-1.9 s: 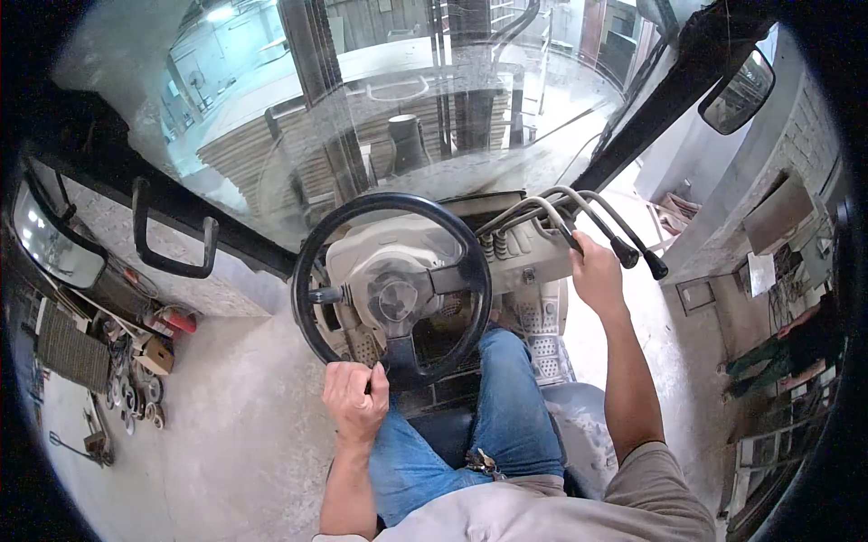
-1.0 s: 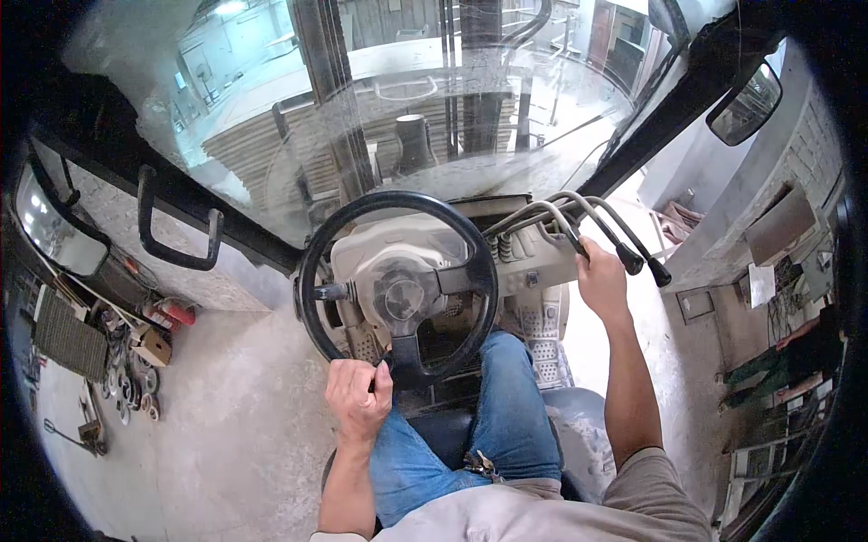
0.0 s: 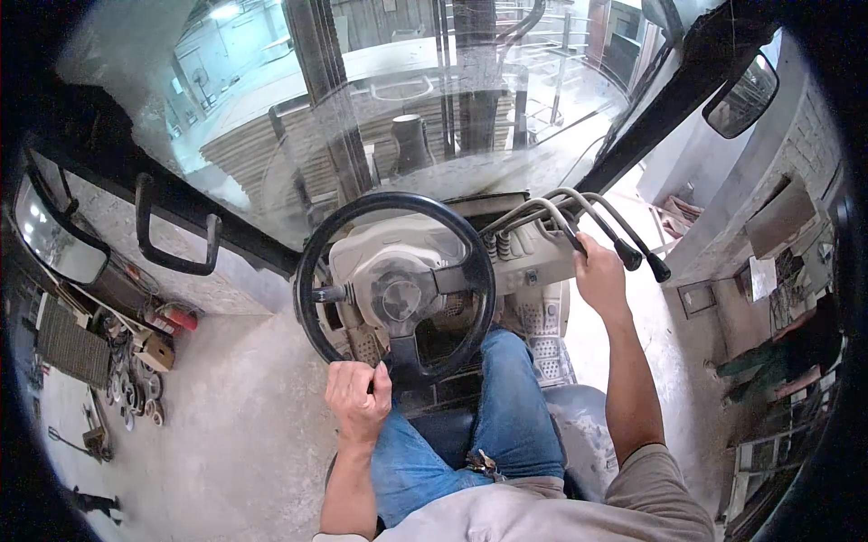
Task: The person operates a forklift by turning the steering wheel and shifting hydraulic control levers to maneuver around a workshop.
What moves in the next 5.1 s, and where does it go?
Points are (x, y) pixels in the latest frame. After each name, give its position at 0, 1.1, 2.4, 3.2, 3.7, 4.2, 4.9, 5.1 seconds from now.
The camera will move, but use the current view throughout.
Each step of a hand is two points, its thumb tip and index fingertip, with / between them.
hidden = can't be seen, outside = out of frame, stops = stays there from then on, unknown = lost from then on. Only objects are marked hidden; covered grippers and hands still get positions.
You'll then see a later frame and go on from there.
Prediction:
black steering wheel: (396, 290) (421, 291) (407, 301) (432, 291) (423, 293) (412, 304) (415, 302) (416, 296)
short hydraulic lever with black grip: (557, 218) (582, 211) (586, 221) (586, 213) (584, 216) (579, 220) stops
left hand: (379, 365)/(373, 378) (536, 344)/(520, 354) (336, 281)/(327, 300) (480, 165)/(468, 175) (522, 369)/(509, 374) (410, 373)/(402, 385) (446, 377)/(434, 391) (476, 373)/(463, 387)
right hand: (577, 254)/(580, 236) (605, 247)/(606, 232) (651, 227)/(652, 215) (604, 262)/(606, 246) (602, 258)/(605, 233) (601, 266)/(603, 241) stops

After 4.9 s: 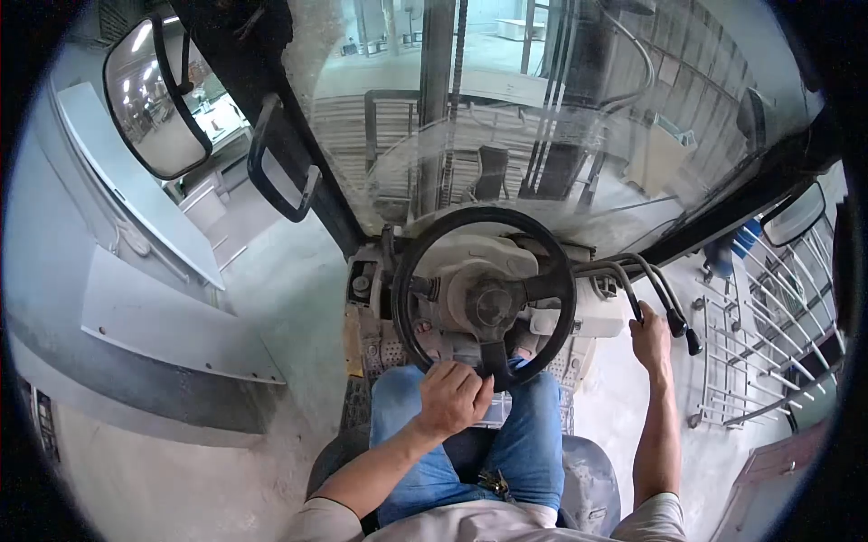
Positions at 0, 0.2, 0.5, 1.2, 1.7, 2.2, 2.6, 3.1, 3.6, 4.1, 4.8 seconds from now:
black steering wheel: (484, 299) (486, 295) (484, 297) (476, 289) (479, 288) (474, 288) (473, 287) (471, 288) (471, 276) (479, 270) (481, 261)
short hydraulic lever with black grip: (624, 280) (626, 278) (629, 280) (624, 276) (628, 281) (622, 275) (623, 275) (623, 271) (617, 261) (621, 255) (619, 250)
left hand: (491, 376)/(475, 386) (518, 381)/(502, 390) (572, 370)/(555, 377) (594, 320)/(581, 321) (605, 271)/(591, 276) (599, 284)/(589, 284) (598, 304)/(587, 305) (432, 347)/(417, 358) (536, 179)/(517, 190) (494, 363)/(478, 365) (425, 282)/(412, 288)
right hand: (635, 325)/(642, 304) (636, 323)/(643, 302) (637, 324)/(644, 302) (631, 320)/(639, 298) (635, 323)/(641, 301) (632, 318)/(638, 300) (630, 318)/(636, 299) (632, 315)/(638, 297) (625, 301)/(630, 286) (629, 295)/(632, 281) (625, 291)/(630, 275)

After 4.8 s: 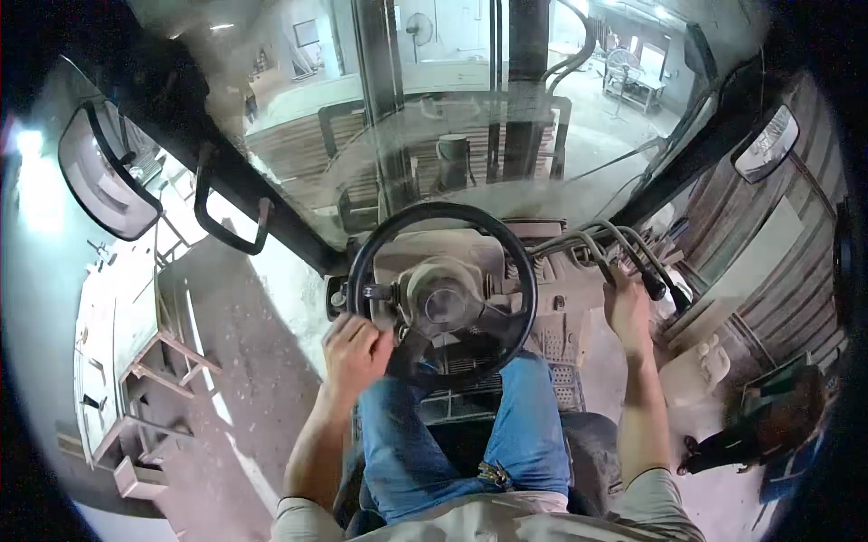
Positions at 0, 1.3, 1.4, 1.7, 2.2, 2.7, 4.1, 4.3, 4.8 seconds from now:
black steering wheel: (443, 297) (440, 290) (441, 292) (450, 290) (458, 291) (457, 295) (449, 276) (451, 275) (467, 269)
short hydraulic lever with black grip: (594, 251) (576, 207) stops
medium hydraulic lever with black grip: (625, 247) (593, 229) (594, 225) (593, 216) (589, 217) (598, 208) (590, 198) (591, 197) (602, 189)
left hand: (389, 331)/(377, 340) (373, 245)/(363, 259) (371, 253)/(362, 266) (410, 336)/(399, 350) (531, 356)/(519, 361) (551, 354)/(537, 358) (445, 172)/(431, 187) (448, 173)/(434, 186) (410, 204)/(401, 217)
right hand: (609, 286)/(611, 267) (610, 251)/(612, 237) (616, 240)/(617, 228) (621, 223)/(620, 216) (617, 222)/(616, 217) (628, 216)/(627, 211) (622, 205)/(621, 199) (625, 204)/(624, 197) (638, 192)/(635, 185)

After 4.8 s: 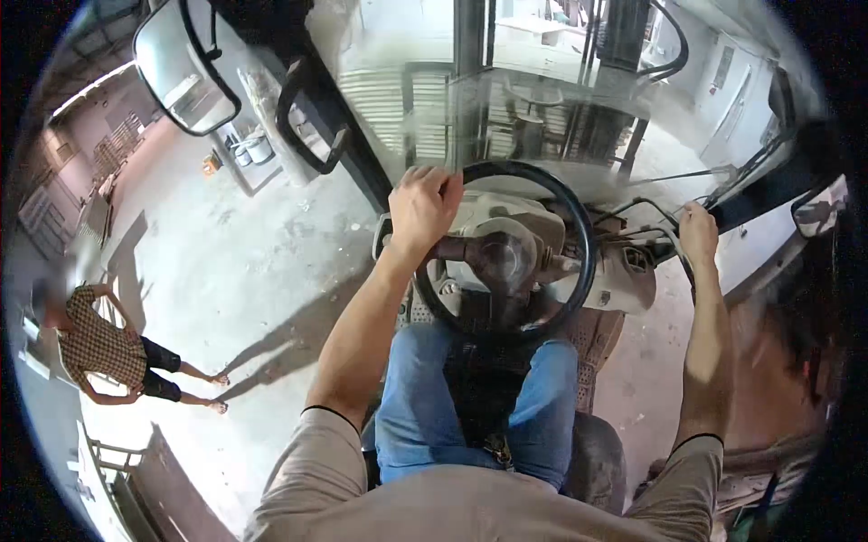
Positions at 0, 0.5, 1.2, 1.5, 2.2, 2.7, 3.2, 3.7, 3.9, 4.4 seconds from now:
black steering wheel: (502, 255) (534, 252) (545, 256) (558, 252) (580, 253) (578, 281) (590, 302) (579, 344) (565, 364) (541, 424)
short hydraulic lever with black grip: (648, 233) (648, 233) (648, 233) (648, 233) (648, 233) (648, 233) (648, 233) (648, 233) (648, 233) (688, 473)
medium hydraulic lever with black grip: (658, 207) (675, 213) (718, 274) stops
long hydraulic lever with black grip: hidden hidden (723, 266) (733, 237) (737, 244) (746, 263) (753, 282) (762, 312) (758, 332) (729, 376)
left hand: (455, 175)/(443, 187) (492, 177)/(479, 188) (505, 171)/(490, 175) (469, 203)/(464, 212) (569, 168)/(555, 163) (569, 171)/(556, 186) (707, 237)/(693, 231) (723, 309)/(712, 298) (712, 409)/(708, 395) (494, 522)/(467, 535)
right hand: (687, 213)/(686, 205) (706, 214)/(708, 207) (739, 323)/(742, 313) (758, 268)/(761, 260) (758, 287)/(761, 279) (767, 306)/(773, 297) (774, 334)/(781, 327) (775, 366)/(781, 353) (766, 383)/(769, 372) (708, 425)/(720, 398)

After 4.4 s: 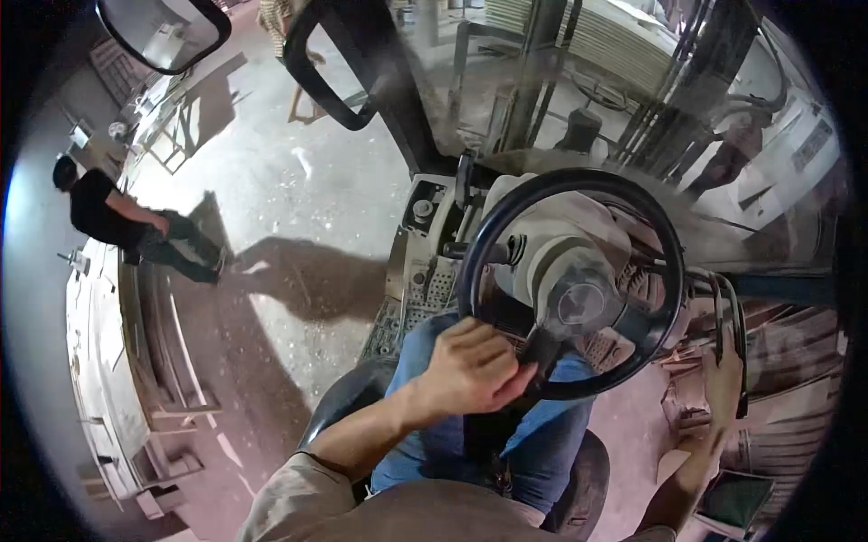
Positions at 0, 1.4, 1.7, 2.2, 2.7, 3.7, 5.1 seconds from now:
black steering wheel: (572, 286) (497, 411) (495, 435) (505, 434) (539, 480) (552, 328) (563, 230)
short hydraulic lever with black grip: (717, 312) (647, 480) (662, 499) (702, 471) (707, 437) (713, 327) (702, 218)
left hand: (528, 364)/(500, 374) (442, 505)/(420, 508) (367, 416)/(366, 387) outside (440, 490)/(420, 503) (581, 444)/(567, 454) (486, 165)/(467, 184)
right hand: (715, 348)/(726, 327) (651, 451)/(670, 428) (655, 465)/(674, 446) (678, 459)/(697, 435) (685, 437)/(698, 415) (706, 334)/(710, 319) (701, 247)/(704, 230)

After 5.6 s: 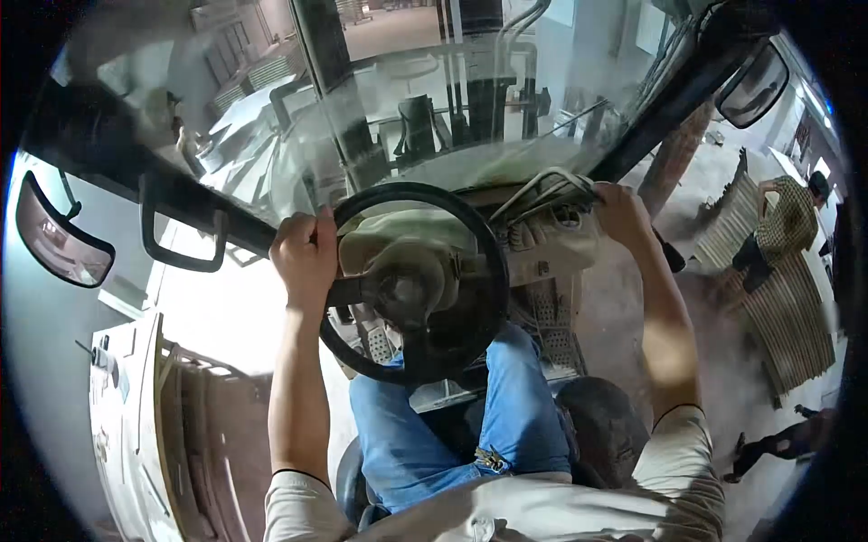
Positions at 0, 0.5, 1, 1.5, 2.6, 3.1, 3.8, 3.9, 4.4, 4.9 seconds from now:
black steering wheel: (411, 285) (408, 224) (419, 171) (468, 126) (567, 139) (495, 153) (516, 144) (504, 137) (467, 124) (452, 108)
short hydraulic lever with black grip: (553, 192) (553, 192) (553, 192) (553, 192) (553, 192) (553, 192) (561, 161) (562, 155) (571, 109) (553, 102)
medium hydraulic lever with black grip: (570, 178) (559, 138) (559, 98) (584, 80) (620, 113) (596, 118) (575, 128) (573, 120) (584, 129) (584, 129)
left hand: (324, 212)/(317, 233) (385, 114)/(370, 135) (533, 115)/(516, 120) (588, 129)/(580, 130) (605, 87)/(594, 92) (596, 188)/(583, 188) (543, 200)/(525, 209) (540, 191)/(522, 199) (519, 89)/(509, 93) (441, 55)/(432, 62)
right hand: (600, 200)/(596, 187) (586, 154)/(579, 143) (583, 110)/(579, 103) (607, 88)/(604, 89) (653, 120)/(648, 121) (625, 120)/(621, 120) (601, 136)/(602, 137) (596, 128)/(598, 131) (575, 126)/(577, 127) (560, 116)/(561, 114)

